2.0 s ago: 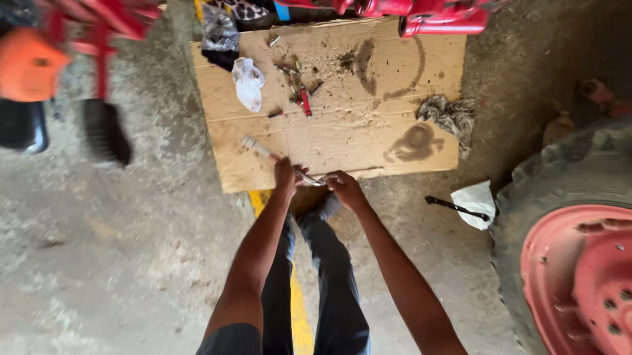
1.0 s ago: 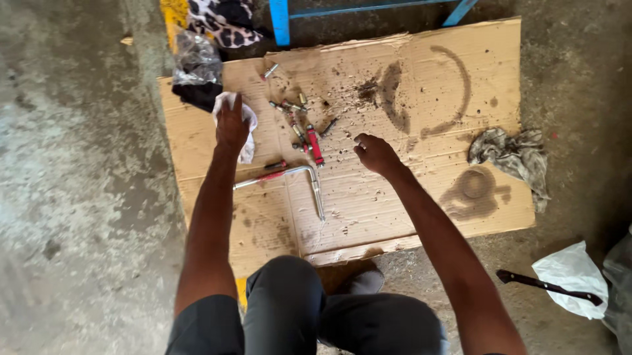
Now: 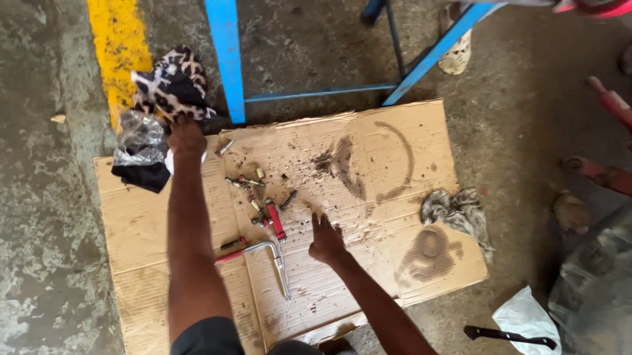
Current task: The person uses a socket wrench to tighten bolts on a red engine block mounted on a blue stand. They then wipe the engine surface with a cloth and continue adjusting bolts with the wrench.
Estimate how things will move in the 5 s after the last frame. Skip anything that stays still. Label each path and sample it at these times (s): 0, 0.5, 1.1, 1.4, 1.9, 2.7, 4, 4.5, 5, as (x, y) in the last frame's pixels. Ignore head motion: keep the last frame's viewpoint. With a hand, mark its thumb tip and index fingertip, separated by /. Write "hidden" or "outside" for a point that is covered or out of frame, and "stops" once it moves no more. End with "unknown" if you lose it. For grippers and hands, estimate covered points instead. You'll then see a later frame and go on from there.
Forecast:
white cloth: (174, 160) (295, 203) (322, 208) (400, 236) (387, 218) outside outside outside outside
leopard-print and black cloth: (174, 89) (275, 140) (532, 168) (599, 145) (522, 243) outside (610, 41) outside (546, 110)
crumpled clear plastic bag: (141, 139) (159, 164) (260, 184) stops
left hand: (198, 120)/(192, 93) (268, 175)/(289, 146) (356, 183)/(360, 120) (463, 213)/(454, 187) (450, 174)/(445, 169) outside outside outside outside
right hand: (314, 243)/(315, 208) (294, 208)/(300, 192) (554, 96)/(528, 75) outside (469, 241)/(470, 225) (610, 9)/outside outside outside (588, 50)/(597, 36)

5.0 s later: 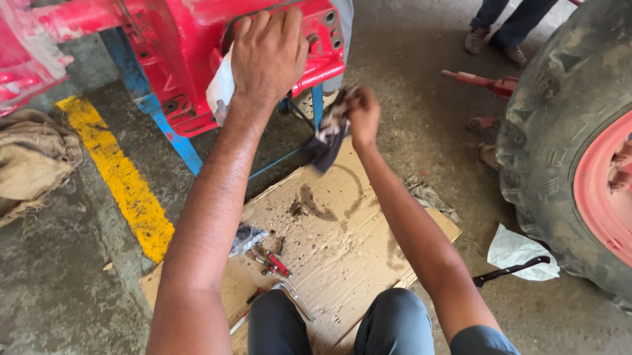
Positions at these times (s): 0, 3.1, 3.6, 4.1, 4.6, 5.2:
white cloth: (220, 89) (202, 101) (206, 116) stops
leopard-print and black cloth: (334, 126) (270, 123) (274, 97) (283, 115) (274, 94) (299, 169)
left hand: (297, 31)/(293, 12) (244, 46)/(241, 47) (178, 71)/(172, 62) stops
right hand: (349, 91)/(349, 84) (280, 114)/(271, 100) (257, 133)/(263, 98) (284, 113)/(283, 105) (273, 115)/(268, 80) (278, 135)/(287, 131)

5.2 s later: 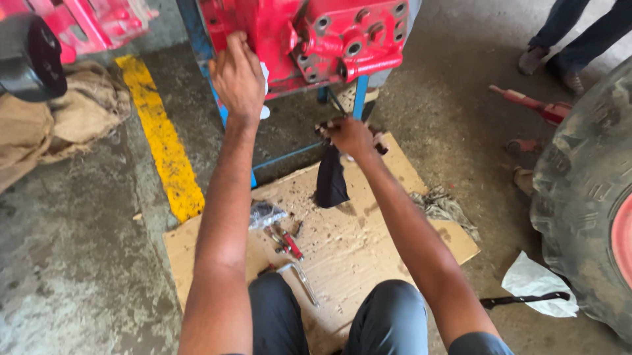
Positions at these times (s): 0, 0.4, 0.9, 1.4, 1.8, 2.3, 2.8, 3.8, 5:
white cloth: (264, 87) (263, 85) (263, 85) (258, 73) (260, 85) stops
leopard-print and black cloth: (336, 158) (319, 75) (343, 96) (299, 93) (314, 96) (324, 158) (319, 161) (326, 169) (333, 179)
right hand: (322, 121)/(331, 118) (312, 91)/(318, 74) (316, 102)/(318, 76) (276, 120)/(267, 87) (307, 114)/(293, 81) (336, 135)/(337, 133) (321, 114)/(322, 101) (322, 119)/(321, 76) (324, 114)/(328, 79)

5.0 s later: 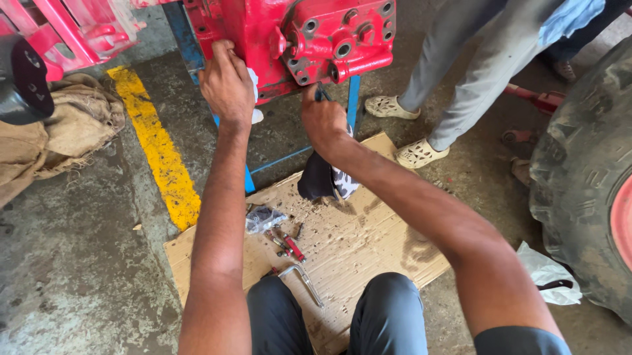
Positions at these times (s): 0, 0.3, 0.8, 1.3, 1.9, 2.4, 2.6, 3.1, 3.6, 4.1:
white cloth: (255, 91) (255, 94) (253, 93) (252, 92) (254, 91) (255, 92) (256, 93) (254, 91) (254, 91) (258, 119)
leopard-print and black cloth: (330, 179) (345, 204) (349, 179) (303, 157) (319, 171) (346, 173) (349, 179) (340, 133) (326, 154) (272, 71)
right hand: (317, 116)/(320, 80) (336, 164)/(342, 143) (336, 151)/(332, 123) (321, 117)/(309, 77) (326, 124)/(324, 101) (340, 150)/(338, 148) (349, 163)/(353, 160) (346, 130)/(347, 120) (316, 128)/(323, 126) (274, 104)/(272, 96)

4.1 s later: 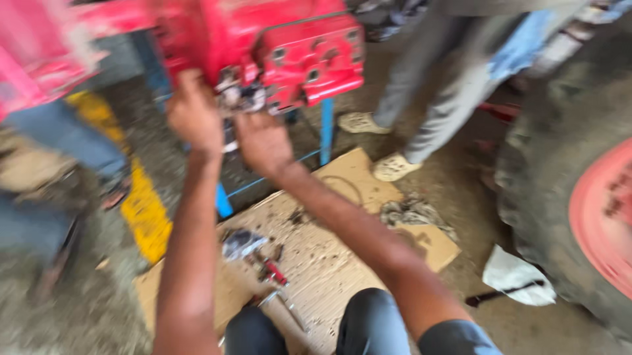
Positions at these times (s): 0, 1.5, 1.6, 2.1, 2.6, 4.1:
white cloth: (229, 144) (213, 107) (213, 107) (214, 105) (216, 111) (224, 121)
leopard-print and black cloth: (242, 96) (244, 123) (240, 112) (247, 116) (252, 120) (340, 111)
right hand: (246, 128)/(243, 121) (250, 134)/(247, 88) (244, 135)/(238, 86) (250, 154)/(254, 96) (269, 146)/(258, 108) (355, 99)/(358, 90)

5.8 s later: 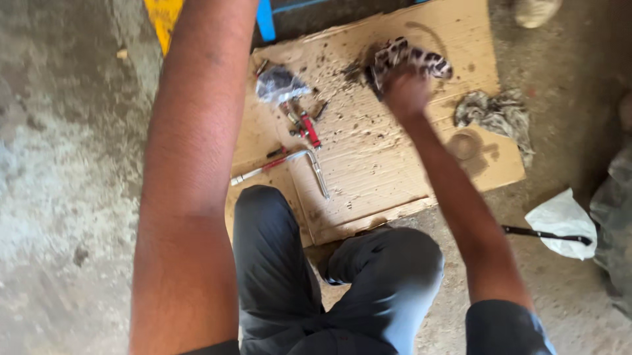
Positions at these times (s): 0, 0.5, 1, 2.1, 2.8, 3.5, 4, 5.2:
L-shaped socket wrench: (290, 157) (282, 154) (413, 189) outside outside hidden outside outside
white cloth: hidden hidden outside (323, 184) stops
right hand: (384, 78)/(408, 75) (306, 163)/(312, 143) (374, 153)/(377, 150) (624, 70)/(558, 102) (625, 126)/outside (435, 148)/(427, 106) outside/(607, 55) (608, 81)/(603, 68)

